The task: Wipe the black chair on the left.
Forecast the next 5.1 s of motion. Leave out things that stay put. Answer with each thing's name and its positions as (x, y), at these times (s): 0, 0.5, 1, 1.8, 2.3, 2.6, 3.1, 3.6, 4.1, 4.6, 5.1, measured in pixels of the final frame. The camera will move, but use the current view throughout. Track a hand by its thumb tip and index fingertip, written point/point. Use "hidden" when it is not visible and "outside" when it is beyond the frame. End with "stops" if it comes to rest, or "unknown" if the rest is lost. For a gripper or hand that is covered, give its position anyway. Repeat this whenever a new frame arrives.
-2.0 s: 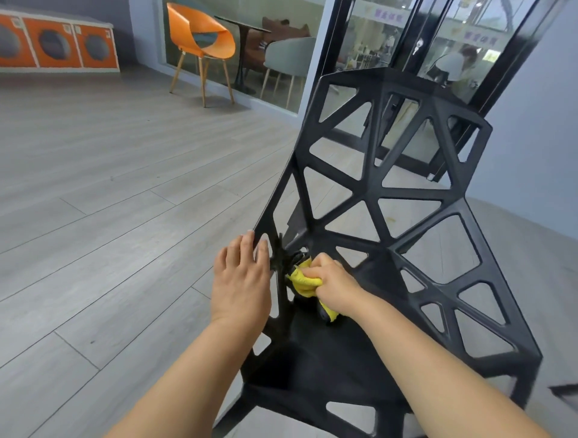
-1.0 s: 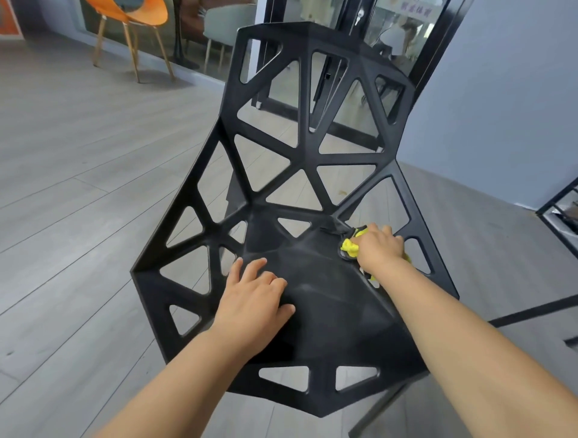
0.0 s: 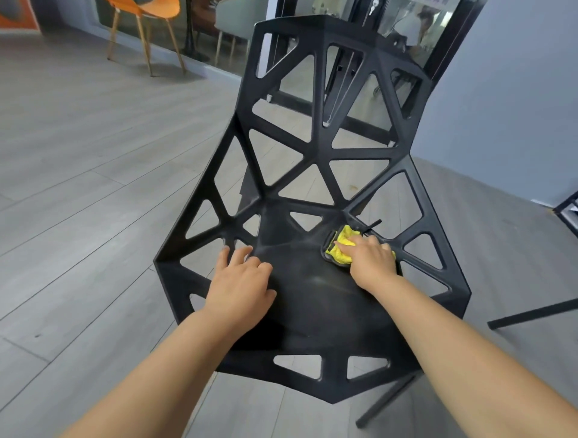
yellow cleaning cloth with dark trim: (347, 247) (379, 283) (365, 286) (434, 319) (390, 275) (371, 248) (395, 285) (426, 332) (442, 288) (423, 225) (385, 180)
left hand: (275, 280)/(271, 264) (295, 288)/(291, 269) (324, 302)/(314, 280) (344, 366)/(369, 343) (324, 353)/(363, 312) (334, 367)/(347, 295) (364, 334)/(346, 286) (339, 301)/(324, 270) (376, 298)/(363, 267) (345, 237)/(336, 217) (311, 214)/(305, 196)
right hand: (359, 257)/(334, 237) (389, 280)/(364, 267) (381, 296)/(355, 274) (460, 337)/(418, 306) (384, 276)/(368, 262) (364, 251)/(352, 239) (395, 290)/(371, 271) (452, 387)/(412, 352) (444, 331)/(427, 312) (429, 259)/(410, 239) (371, 202)/(368, 185)

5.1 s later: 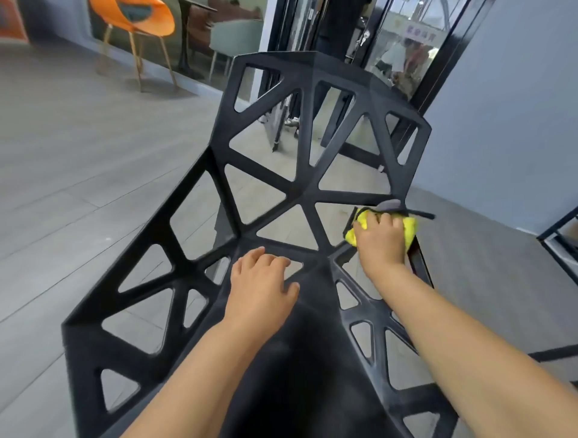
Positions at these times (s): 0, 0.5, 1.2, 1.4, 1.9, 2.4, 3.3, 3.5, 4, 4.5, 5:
yellow cleaning cloth with dark trim: (379, 227) (356, 250) (337, 253) (367, 213) (284, 210) (304, 147) (320, 64) (304, 104) (295, 73) (247, 115) (289, 77)
left hand: (297, 273)/(290, 249) (295, 269)/(290, 248) (288, 260)/(283, 239) (281, 251)/(276, 230) (269, 246)/(270, 228) (263, 223)/(263, 203) (230, 172)/(234, 134) (222, 174)/(222, 123) (211, 164)/(208, 110) (208, 162)/(196, 103) (207, 190)/(231, 146)
right hand: (364, 251)/(361, 231) (345, 255)/(337, 247) (337, 251)/(329, 241) (376, 218)/(369, 197) (280, 226)/(279, 198) (297, 176)/(290, 140) (310, 89)/(313, 46) (306, 133)/(305, 92) (295, 92)/(294, 47) (256, 138)/(240, 103) (292, 90)/(273, 64)

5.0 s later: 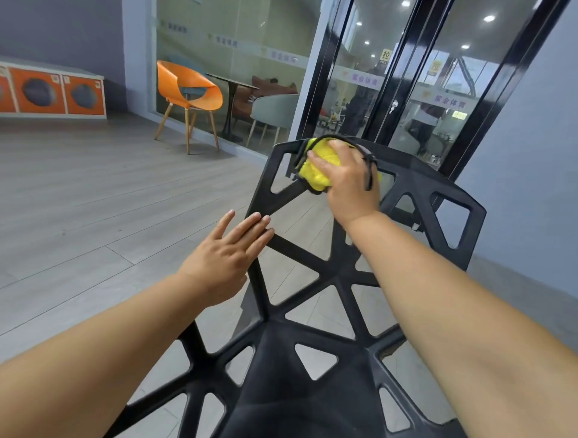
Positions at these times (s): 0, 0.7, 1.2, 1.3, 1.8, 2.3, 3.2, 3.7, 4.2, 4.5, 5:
yellow cleaning cloth with dark trim: (328, 163) (455, 199) (431, 207) (438, 227) (420, 209) (365, 241) (328, 249) (280, 241) (338, 280) (309, 302) (299, 326)
left hand: (237, 276)/(265, 231) (240, 261)/(268, 237) (243, 260)/(277, 232) (243, 263)/(278, 234) (241, 261)/(274, 234) (242, 258)/(272, 232) (228, 265)/(251, 228) (227, 260)/(243, 215) (232, 256)/(262, 225) (238, 253)/(272, 225) (246, 256)/(273, 231)
right hand: (331, 175)/(313, 152) (465, 222)/(448, 185) (443, 232)/(420, 194) (443, 246)/(422, 217) (427, 237)/(418, 196) (363, 273)/(358, 237) (326, 281)/(319, 245) (283, 270)/(267, 237) (333, 323)/(327, 279) (304, 352)/(297, 306) (303, 343)/(277, 310)

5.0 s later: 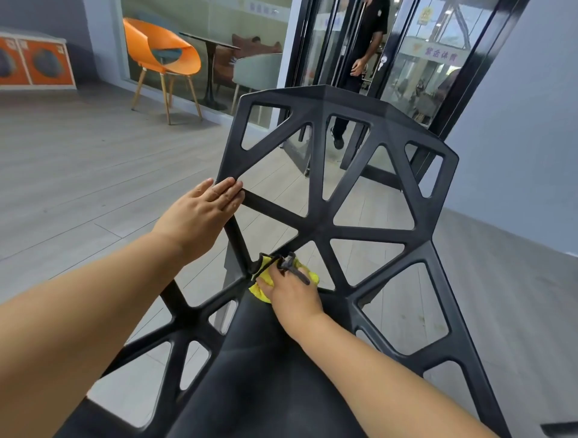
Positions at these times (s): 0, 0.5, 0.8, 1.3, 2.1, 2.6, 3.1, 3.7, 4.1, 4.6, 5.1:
yellow cleaning cloth with dark trim: (278, 278) (329, 222) (337, 282) (338, 299) (264, 275) (261, 292) (233, 318) (251, 311) outside outside outside
left hand: (218, 211)/(245, 186) (220, 210)/(235, 195) (220, 211)/(235, 196) (221, 211)/(248, 186) (221, 216)/(246, 186) (219, 211)/(245, 186) (216, 213)/(240, 190) (158, 275)/(187, 259) (118, 359)/(159, 319) outside/(219, 398) (292, 419)/(326, 382)
right hand: (282, 294)/(257, 265) (342, 251)/(317, 223) (348, 324)/(326, 286) (330, 318)/(344, 293) (264, 285)/(258, 264) (260, 288)/(264, 275) (222, 316)/(238, 303) (244, 324)/(236, 297) outside/(159, 422) outside outside

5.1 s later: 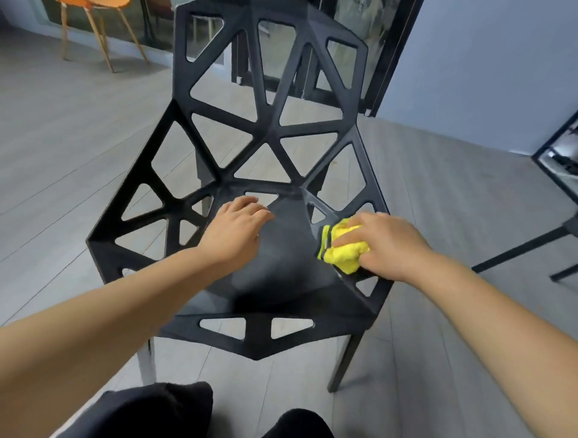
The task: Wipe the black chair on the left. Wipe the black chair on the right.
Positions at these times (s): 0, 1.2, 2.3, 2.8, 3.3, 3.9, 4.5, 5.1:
left hand: (251, 232)/(272, 212) outside unknown

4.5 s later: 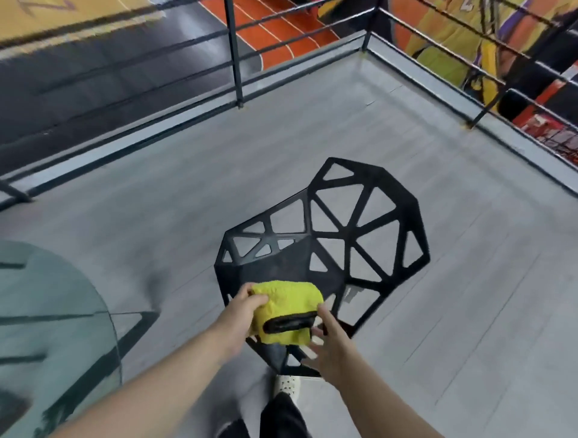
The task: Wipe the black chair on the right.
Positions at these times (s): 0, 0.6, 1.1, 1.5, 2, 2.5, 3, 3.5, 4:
yellow cleaning cloth with dark trim: (286, 312) (255, 310) (250, 296) (233, 270) (247, 309) (242, 303) (259, 333) (257, 308) (255, 274)
left hand: (266, 299)/(268, 295) (237, 318)/(238, 305) (203, 312)/(197, 304) (199, 302)/(193, 294) (203, 305)/(197, 295) (206, 305)/(201, 294) (208, 307)/(204, 293) (220, 303)/(214, 290) (230, 282)/(227, 261)
right hand: (313, 306)/(308, 319) (255, 311)/(277, 305) (227, 314)/(247, 287) (212, 280)/(222, 259) (235, 330)/(232, 305) (221, 321)/(224, 298) (249, 358)/(244, 332) (240, 323)/(247, 299) (246, 287)/(246, 266)

